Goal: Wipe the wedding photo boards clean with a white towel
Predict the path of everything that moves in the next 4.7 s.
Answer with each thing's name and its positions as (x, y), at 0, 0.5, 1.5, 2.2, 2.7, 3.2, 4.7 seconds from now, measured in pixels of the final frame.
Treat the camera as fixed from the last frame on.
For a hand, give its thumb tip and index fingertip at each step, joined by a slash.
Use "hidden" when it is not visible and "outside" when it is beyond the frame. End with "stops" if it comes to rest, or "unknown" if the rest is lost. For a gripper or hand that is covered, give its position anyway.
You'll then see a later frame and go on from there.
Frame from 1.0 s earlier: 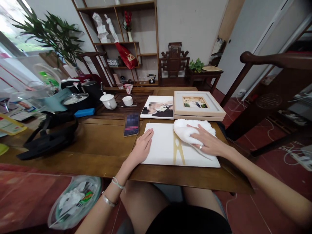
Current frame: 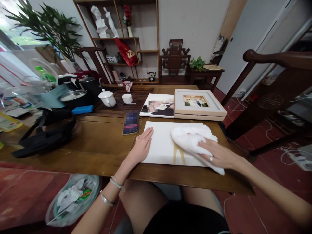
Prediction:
white towel: (195, 143) (194, 132) (207, 152) (200, 138) (198, 133) (205, 156) (172, 134)
right hand: (199, 155)/(192, 147) (196, 140)/(189, 131) (219, 167)/(200, 155) (207, 152)/(189, 145) (198, 149)/(186, 142) (202, 174)/(191, 169) (170, 151)/(159, 147)

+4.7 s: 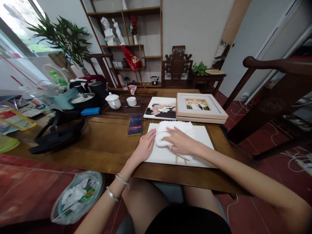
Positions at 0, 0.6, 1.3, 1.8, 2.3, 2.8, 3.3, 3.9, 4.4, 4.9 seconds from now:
white towel: (174, 135) (175, 142) (185, 154) (161, 125) (165, 125) (194, 130) (190, 128) (203, 133) (211, 159) (202, 132)
right hand: (172, 150)/(161, 147) (172, 154)/(162, 151) (183, 172)/(173, 167) (155, 125)/(151, 127) (158, 124)/(155, 126) (187, 128)/(180, 126) (183, 127)/(178, 128) (196, 138)/(192, 134) (225, 175)/(206, 172) (202, 141)/(192, 135)

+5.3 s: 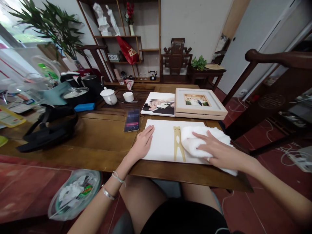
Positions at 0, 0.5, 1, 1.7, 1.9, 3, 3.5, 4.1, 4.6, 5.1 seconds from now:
white towel: (205, 144) (206, 149) (200, 134) (202, 137) (196, 139) (191, 136) (195, 150) (193, 131) (193, 132) (198, 150)
right hand: (209, 158)/(195, 153) (200, 171)/(201, 167) (189, 143)/(190, 142) (196, 148)/(196, 147) (193, 152)/(188, 151) (187, 146)/(184, 144) (196, 160)/(192, 160) (192, 142)/(187, 141) (194, 144)/(187, 145) (200, 166)/(190, 166)

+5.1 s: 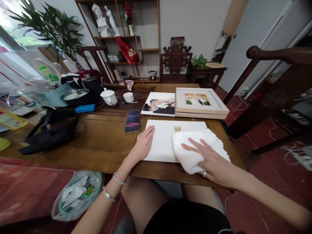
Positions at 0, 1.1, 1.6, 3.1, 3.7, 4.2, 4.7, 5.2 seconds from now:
white towel: (199, 150) (181, 127) (174, 133) (177, 129) (173, 132) (169, 122) (164, 123) (210, 130)
right hand: (202, 167)/(192, 167) (176, 141)/(169, 138) (163, 147)/(159, 141) (165, 138)/(163, 133) (163, 135)/(162, 134) (156, 120)/(159, 123) (154, 122)/(156, 124) (195, 126)/(194, 128)

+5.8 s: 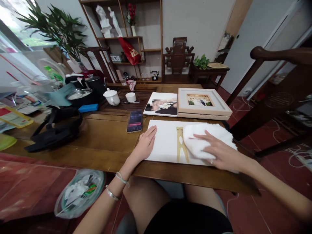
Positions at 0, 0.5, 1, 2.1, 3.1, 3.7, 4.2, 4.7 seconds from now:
white towel: (207, 142) (204, 132) (210, 145) (204, 138) (213, 155) (195, 148) (188, 131) (184, 136)
right hand: (206, 157)/(200, 157) (200, 142)/(196, 140) (212, 159)/(209, 160) (195, 155)/(192, 151) (202, 179)/(206, 176) (183, 168)/(180, 166) (175, 146)/(176, 143) (170, 151)/(169, 148)

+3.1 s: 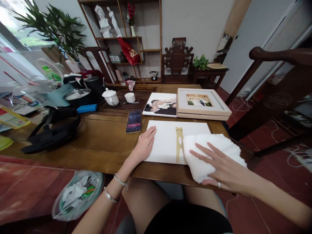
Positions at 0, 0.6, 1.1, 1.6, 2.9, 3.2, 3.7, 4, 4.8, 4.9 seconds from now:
white towel: (213, 157) (195, 150) (188, 132) (183, 137) (172, 154) (174, 130) (180, 155) (179, 131) (172, 128) (164, 125)
right hand: (202, 180)/(206, 178) (183, 169)/(180, 167) (175, 147)/(176, 144) (169, 152)/(169, 149) (155, 178)/(159, 169) (159, 141)/(156, 136) (165, 175)/(166, 169) (165, 140)/(164, 137) (156, 130)/(157, 131) (149, 124)/(152, 127)

